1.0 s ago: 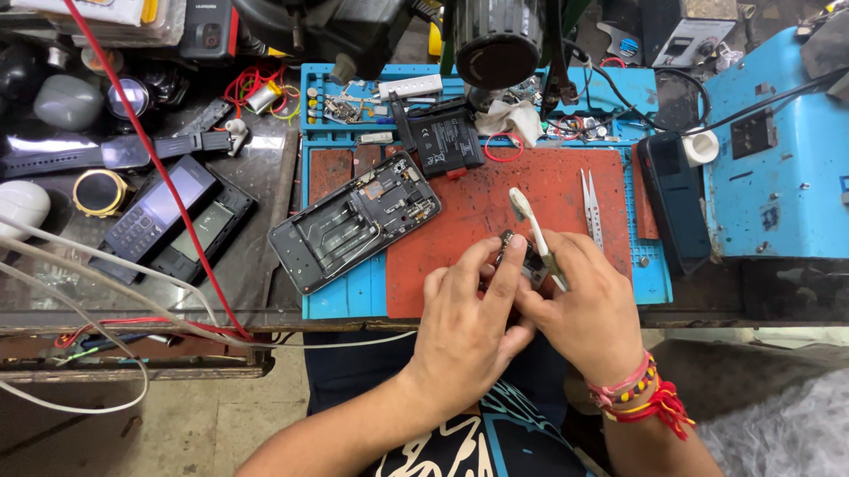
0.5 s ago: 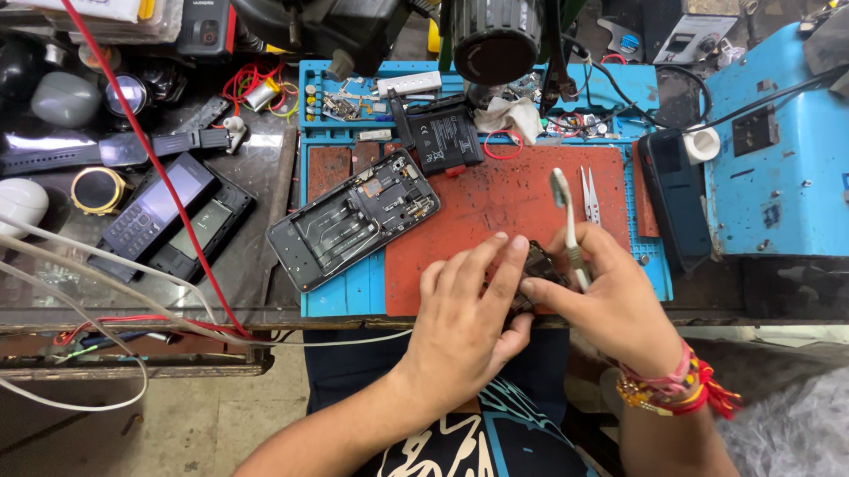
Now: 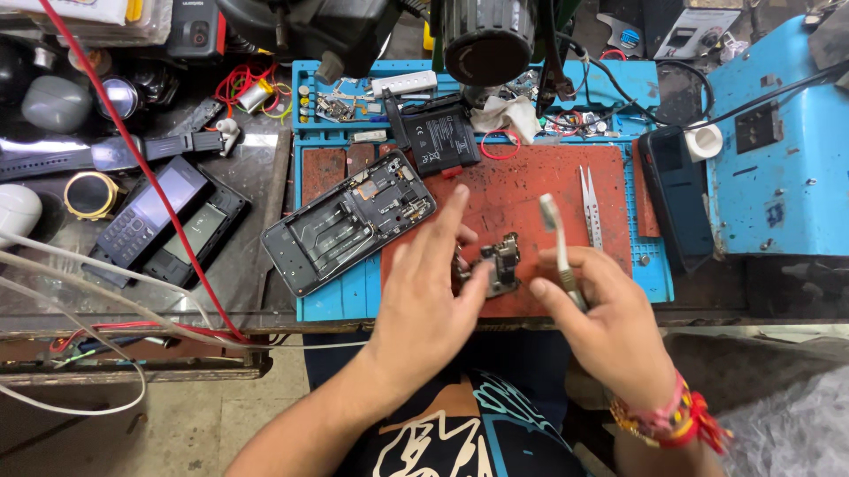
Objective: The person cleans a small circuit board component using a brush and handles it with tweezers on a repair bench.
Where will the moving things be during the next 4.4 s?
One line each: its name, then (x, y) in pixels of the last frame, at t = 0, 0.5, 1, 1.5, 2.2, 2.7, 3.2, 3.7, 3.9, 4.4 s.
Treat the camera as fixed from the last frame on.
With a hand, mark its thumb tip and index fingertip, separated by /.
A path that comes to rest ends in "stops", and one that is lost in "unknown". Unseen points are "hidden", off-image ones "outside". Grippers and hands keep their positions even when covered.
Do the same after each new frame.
white toothbrush: (564, 265) (527, 314) (512, 284) (511, 281) (509, 275) (518, 302) (512, 278) (519, 282) (513, 298) (511, 284)
left hand: (487, 271)/(460, 188) (498, 304)/(486, 250) (496, 308)/(487, 255) (497, 307)/(486, 254) (496, 306)/(486, 254) (500, 307)/(489, 259) (498, 305)/(487, 257) (494, 305)/(488, 260) (497, 303)/(489, 259) (495, 302)/(489, 247)
right hand: (543, 285)/(552, 256) (541, 360)/(534, 313) (524, 346)/(513, 289) (522, 349)/(511, 291) (517, 344)/(511, 287) (527, 367)/(516, 302) (521, 349)/(512, 283) (530, 354)/(522, 291) (516, 366)/(511, 301) (522, 361)/(512, 296)

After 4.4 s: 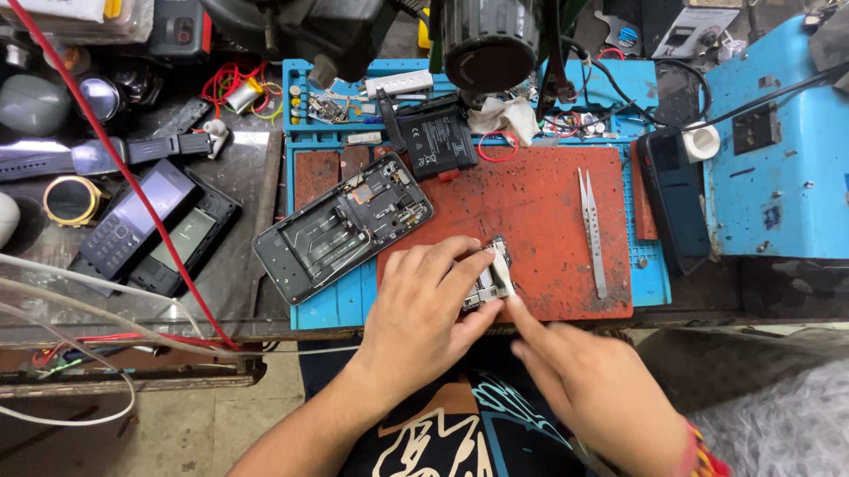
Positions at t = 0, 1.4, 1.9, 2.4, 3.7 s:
white toothbrush: (509, 290) (513, 305) (505, 286) (511, 303) (529, 315)
right hand: (522, 367)/(511, 302) (523, 371)/(510, 307) (518, 359)/(508, 297) (522, 367)/(509, 305) (528, 345)/(522, 279)

